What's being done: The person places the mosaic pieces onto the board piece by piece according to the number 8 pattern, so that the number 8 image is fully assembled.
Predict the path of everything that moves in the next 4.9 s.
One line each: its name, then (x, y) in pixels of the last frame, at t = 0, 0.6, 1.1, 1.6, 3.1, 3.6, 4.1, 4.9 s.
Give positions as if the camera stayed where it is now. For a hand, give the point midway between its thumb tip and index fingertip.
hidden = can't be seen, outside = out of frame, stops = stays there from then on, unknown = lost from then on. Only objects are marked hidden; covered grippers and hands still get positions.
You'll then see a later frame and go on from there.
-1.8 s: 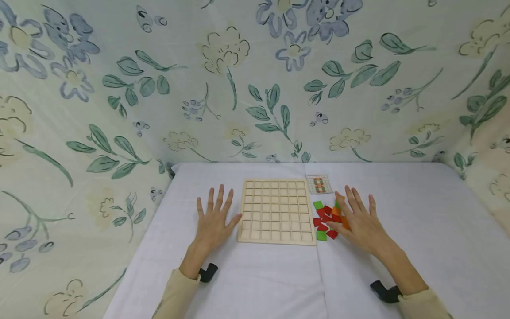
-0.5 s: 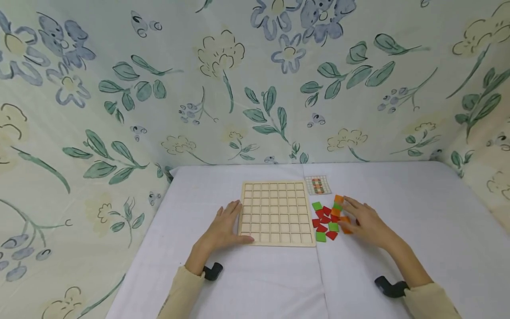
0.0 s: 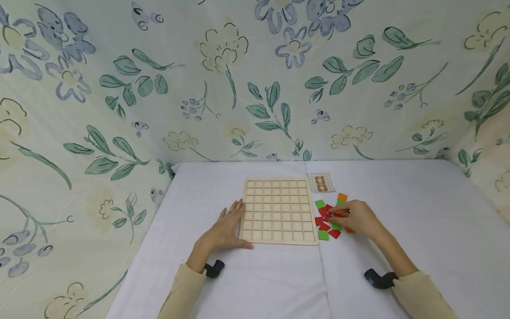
red quarter-circle tile: (327, 217) (327, 215) (326, 214) (326, 212) (287, 190) stops
right hand: (334, 218) (330, 218) (333, 215) (331, 214) (292, 190) (292, 192) (292, 191) (327, 211)

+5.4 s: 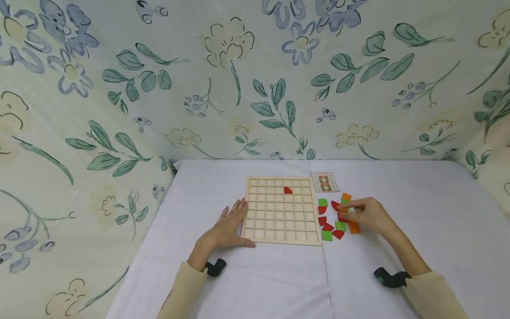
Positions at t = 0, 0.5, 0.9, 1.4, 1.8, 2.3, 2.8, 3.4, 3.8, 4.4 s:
orange square tile: hidden (353, 220) (351, 217) (350, 214) (351, 211) (322, 197) (291, 191) (283, 189) stops
right hand: (345, 213) (355, 221) (357, 218) (359, 216) (360, 215) (332, 198) (300, 192) (290, 189) stops

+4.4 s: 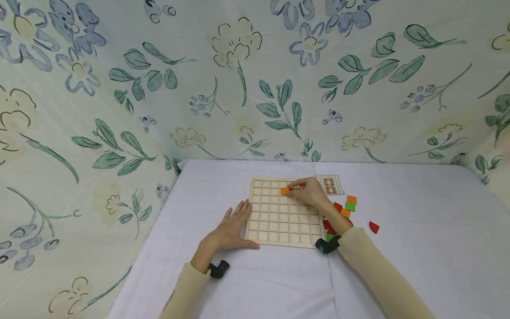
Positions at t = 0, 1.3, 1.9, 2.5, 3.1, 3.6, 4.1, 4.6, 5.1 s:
right hand: (291, 191) (320, 197) (332, 223) (332, 224) (333, 222) stops

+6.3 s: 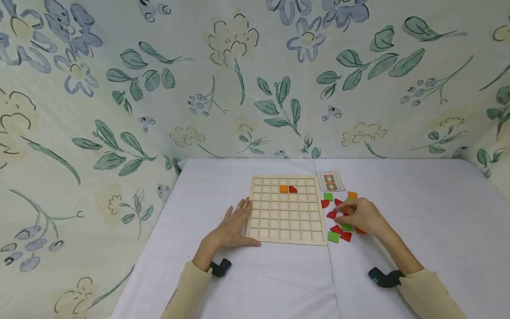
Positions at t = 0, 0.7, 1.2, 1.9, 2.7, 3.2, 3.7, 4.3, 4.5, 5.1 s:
red quarter-circle tile: (331, 214) (305, 197) (280, 189) (276, 190) stops
right hand: (339, 215) (312, 197) (287, 189) (283, 190) (283, 189) (321, 188) (339, 194) stops

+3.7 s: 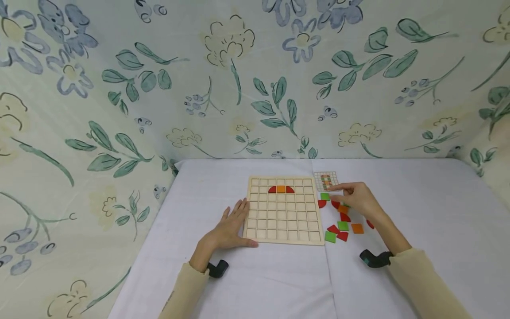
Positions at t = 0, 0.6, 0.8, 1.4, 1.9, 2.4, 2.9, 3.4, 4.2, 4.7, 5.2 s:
green square tile: (325, 197) (325, 196) (324, 197) (326, 196) (326, 196) (325, 195) (309, 194) (295, 196) (291, 197) stops
right hand: (335, 194) (334, 196) (333, 195) (334, 197) (335, 197) (334, 196) (317, 196) (302, 197) (298, 197) (297, 198) (319, 197)

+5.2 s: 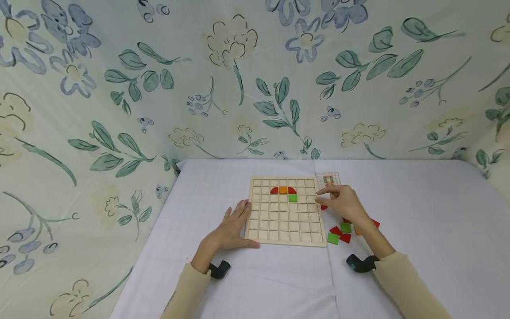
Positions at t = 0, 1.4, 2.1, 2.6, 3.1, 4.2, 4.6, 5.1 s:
red quarter-circle tile: (324, 206) (324, 205) (330, 210) (319, 208) (298, 207) (292, 207) stops
right hand: (321, 198) (328, 206) (334, 211) (323, 209) (301, 209) (296, 208) (316, 205) (348, 210)

